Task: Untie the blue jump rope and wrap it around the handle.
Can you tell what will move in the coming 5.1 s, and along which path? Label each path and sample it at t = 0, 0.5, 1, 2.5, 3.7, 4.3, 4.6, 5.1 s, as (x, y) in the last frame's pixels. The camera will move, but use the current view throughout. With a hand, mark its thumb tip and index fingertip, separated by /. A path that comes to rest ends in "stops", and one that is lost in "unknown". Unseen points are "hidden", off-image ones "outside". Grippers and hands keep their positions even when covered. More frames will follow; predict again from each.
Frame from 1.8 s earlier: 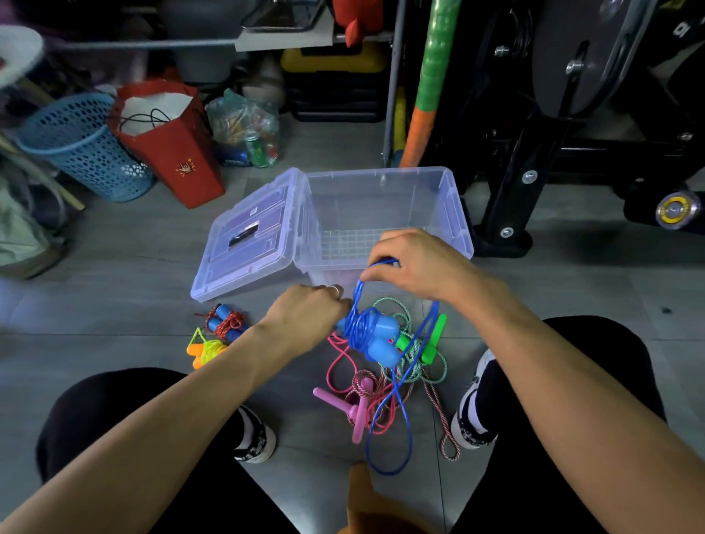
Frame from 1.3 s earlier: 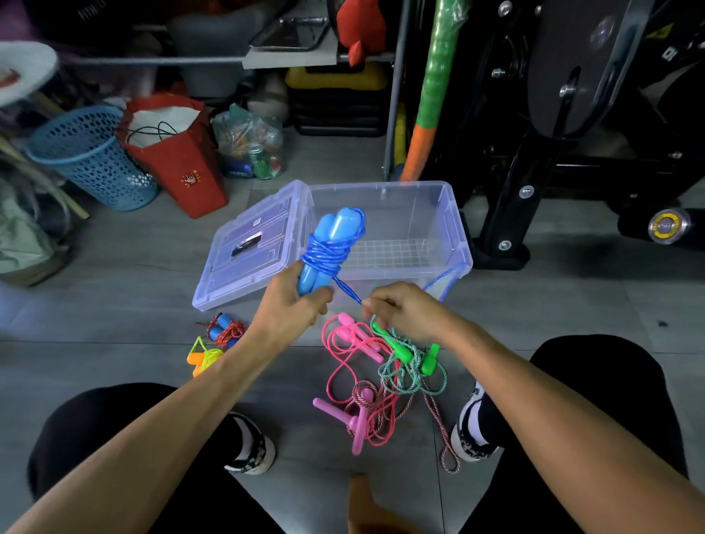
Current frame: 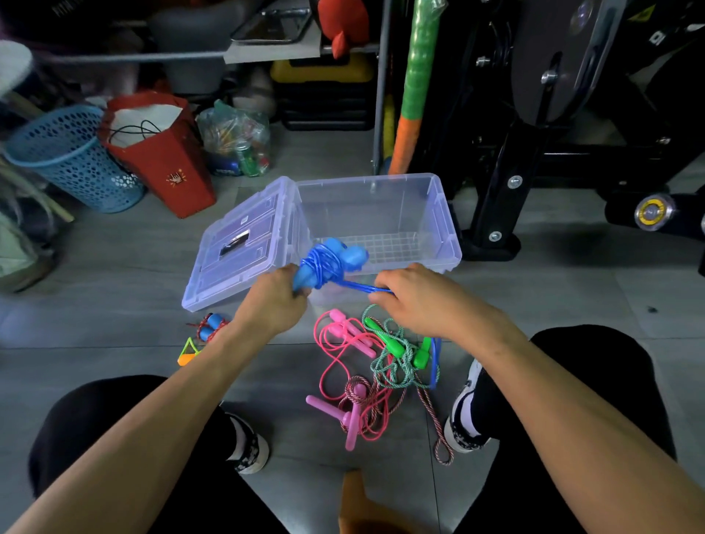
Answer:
light blue jump rope: (326, 264) (372, 320) (337, 247) (342, 232) (374, 238) (362, 236) (359, 234) (352, 241)
left hand: (303, 289)/(302, 282) (319, 317)/(350, 302) (328, 279)/(326, 279) (330, 259)/(328, 261) (351, 268)/(341, 255) (352, 249)/(344, 245) (357, 252)/(343, 244) (346, 247)/(330, 214)
right hand: (374, 292)/(388, 301) (389, 263)/(401, 273) (364, 288)/(379, 309) (391, 239)/(409, 265) (406, 226)/(399, 230) (387, 233)/(384, 220) (381, 237)/(381, 226) (371, 242)/(361, 232)

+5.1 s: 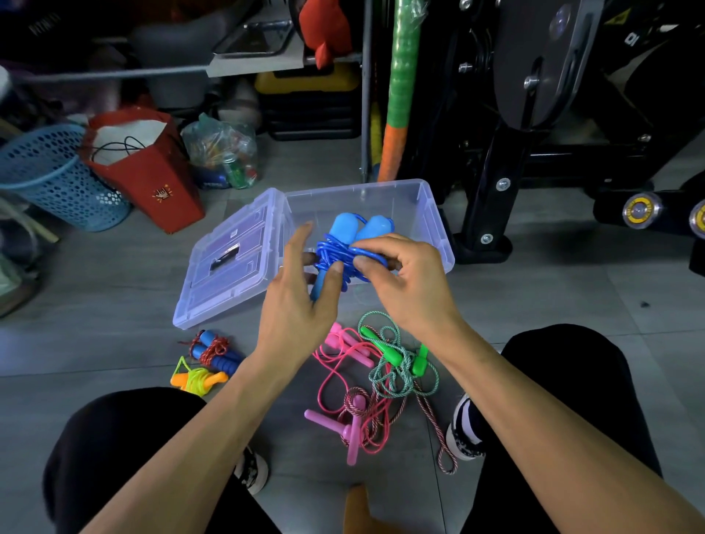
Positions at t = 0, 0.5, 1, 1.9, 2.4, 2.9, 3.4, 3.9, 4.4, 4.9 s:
light blue jump rope: (342, 254) (351, 260) (345, 256) (345, 271) (366, 281) (353, 293) (357, 278) (349, 268) (334, 274) (316, 282)
left hand: (336, 262)/(318, 228) (340, 271)/(346, 249) (329, 262)/(325, 257) (320, 273)/(322, 267) (342, 282)/(349, 274) (329, 277)/(333, 273) (332, 255)/(343, 248) (336, 249)/(336, 264) (322, 246)/(342, 270) (305, 253)/(328, 271)
right hand: (361, 255)/(351, 245) (366, 257)/(350, 253) (389, 226)/(371, 225) (382, 261)/(365, 238) (368, 253)/(370, 254) (349, 275)/(352, 280) (363, 256)/(353, 269) (354, 271)/(354, 265) (335, 259)/(350, 254) (319, 267)/(323, 273)

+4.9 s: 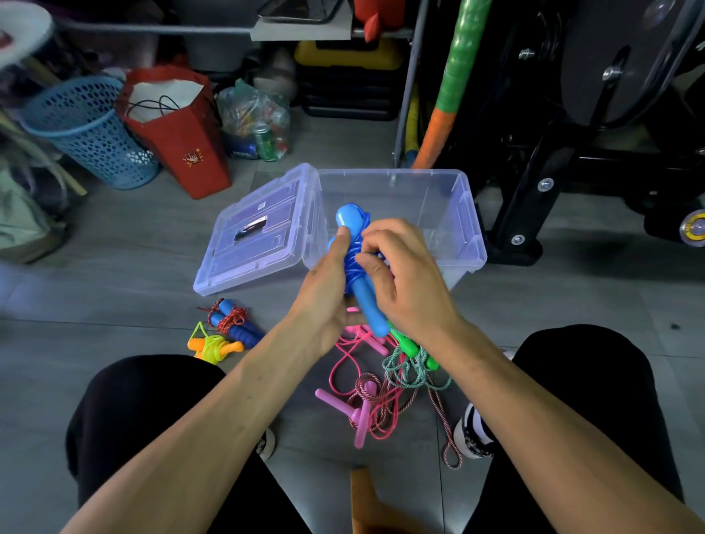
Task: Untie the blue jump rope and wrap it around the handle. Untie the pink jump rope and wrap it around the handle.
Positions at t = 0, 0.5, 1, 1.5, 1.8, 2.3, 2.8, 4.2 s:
light blue jump rope: (357, 262) (347, 254) (343, 263) (331, 259) (334, 275) (273, 318) (271, 302) (271, 302)
left hand: (351, 231)/(370, 252) (351, 226)/(355, 243) (341, 291)/(336, 286) (327, 285)/(327, 283) (325, 304)/(326, 293) (276, 328)/(278, 335) (273, 331)/(277, 334) (337, 382)/(341, 380)
right hand: (367, 247)/(368, 254) (363, 254)/(376, 268) (358, 276)/(374, 288) (352, 282)/(371, 295) (364, 257)/(371, 268) (314, 311)/(318, 316) (317, 330)/(319, 333) (395, 394)/(391, 382)

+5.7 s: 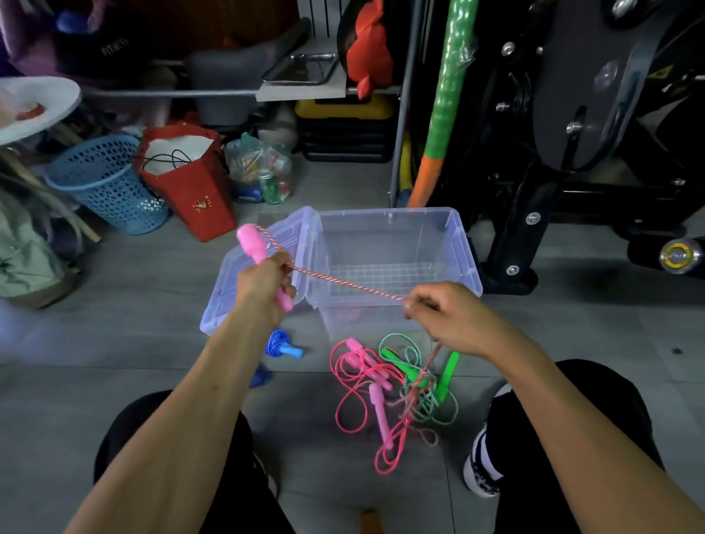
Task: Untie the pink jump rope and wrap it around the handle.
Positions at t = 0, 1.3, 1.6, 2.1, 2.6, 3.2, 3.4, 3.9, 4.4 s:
pink jump rope with striped cord: (286, 275) (356, 299) (304, 280) (353, 294) (321, 294) (305, 281) (336, 299) (300, 275) (353, 296)
left hand: (294, 262)/(291, 263) (370, 299)/(361, 317) (322, 265)/(320, 276) (368, 292)/(365, 306) (334, 298)/(328, 310) (319, 273)/(321, 277) (347, 306)/(341, 317) (321, 267)/(317, 272) (373, 295)/(363, 313)
right hand: (404, 304)/(406, 320) (381, 299)/(380, 312) (385, 294)/(386, 311) (381, 294)/(382, 309) (406, 280)/(403, 297) (402, 291)/(401, 303) (395, 293)/(396, 305) (390, 302)/(394, 321) (379, 298)/(380, 316)

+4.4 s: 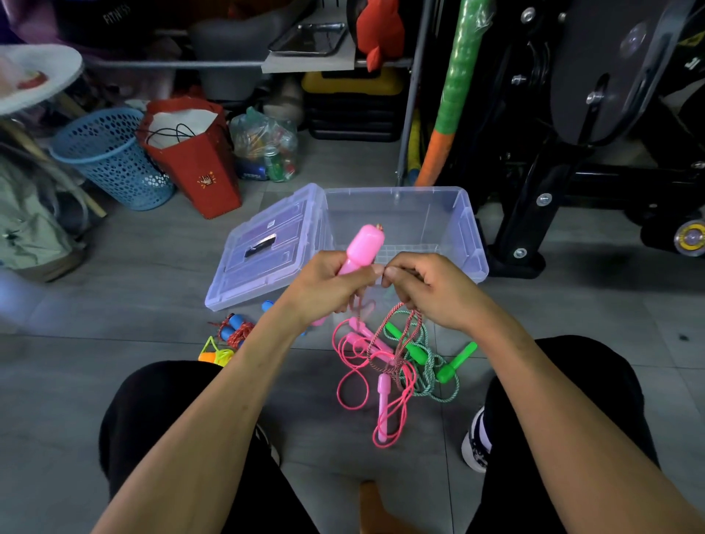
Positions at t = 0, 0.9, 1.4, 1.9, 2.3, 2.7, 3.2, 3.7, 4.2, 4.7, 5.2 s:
pink jump rope with striped cord: (358, 271) (344, 257) (357, 269) (356, 273) (318, 259) (330, 252) (348, 271) (331, 262) (314, 266) (307, 249) (305, 251)
left hand: (378, 268)/(368, 285) (357, 250)/(354, 261) (377, 266)/(376, 281) (378, 278)/(377, 287) (343, 260)/(342, 262) (354, 243)/(343, 256) (371, 268)/(367, 283) (354, 261)/(353, 269) (321, 261)/(321, 270) (329, 239)/(330, 254) (325, 244)/(324, 248)
right hand: (384, 271)/(385, 289) (393, 264)/(393, 268) (388, 273)/(389, 291) (397, 273)/(396, 293) (414, 258)/(408, 277) (394, 273)/(392, 292) (399, 272)/(394, 286) (403, 262)/(400, 282) (414, 255)/(406, 272) (402, 251)/(400, 263) (400, 252)/(398, 262)

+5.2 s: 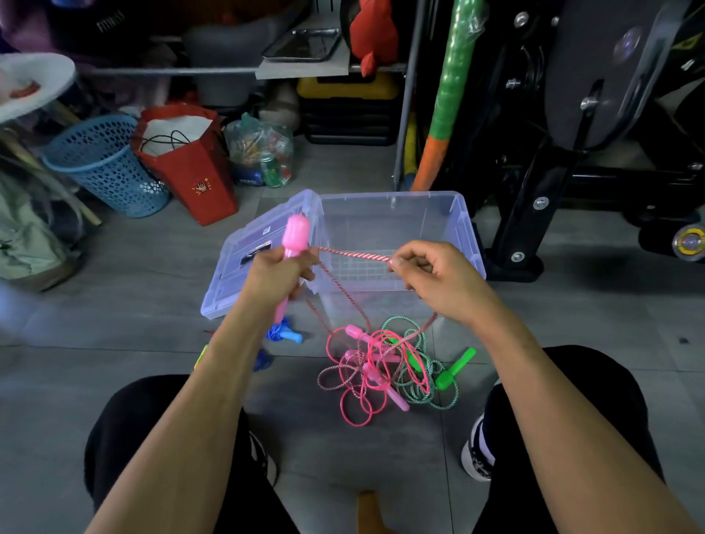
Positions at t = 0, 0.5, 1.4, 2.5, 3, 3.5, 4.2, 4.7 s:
pink jump rope with striped cord: (297, 262) (326, 265) (336, 271) (338, 267) (325, 263) (327, 260) (373, 281) (365, 291)
left hand: (318, 254)/(317, 258) (343, 252)/(340, 266) (359, 257)/(362, 266) (364, 263)/(362, 268) (340, 257)/(343, 254) (346, 261)/(342, 260) (382, 281)/(378, 282) (356, 274)/(354, 279)
right hand: (394, 262)/(392, 272) (383, 272)/(381, 281) (397, 265)/(394, 278) (395, 264)/(394, 275) (412, 264)/(409, 271) (411, 267)/(411, 275) (397, 277)/(394, 286) (411, 274)/(409, 275)

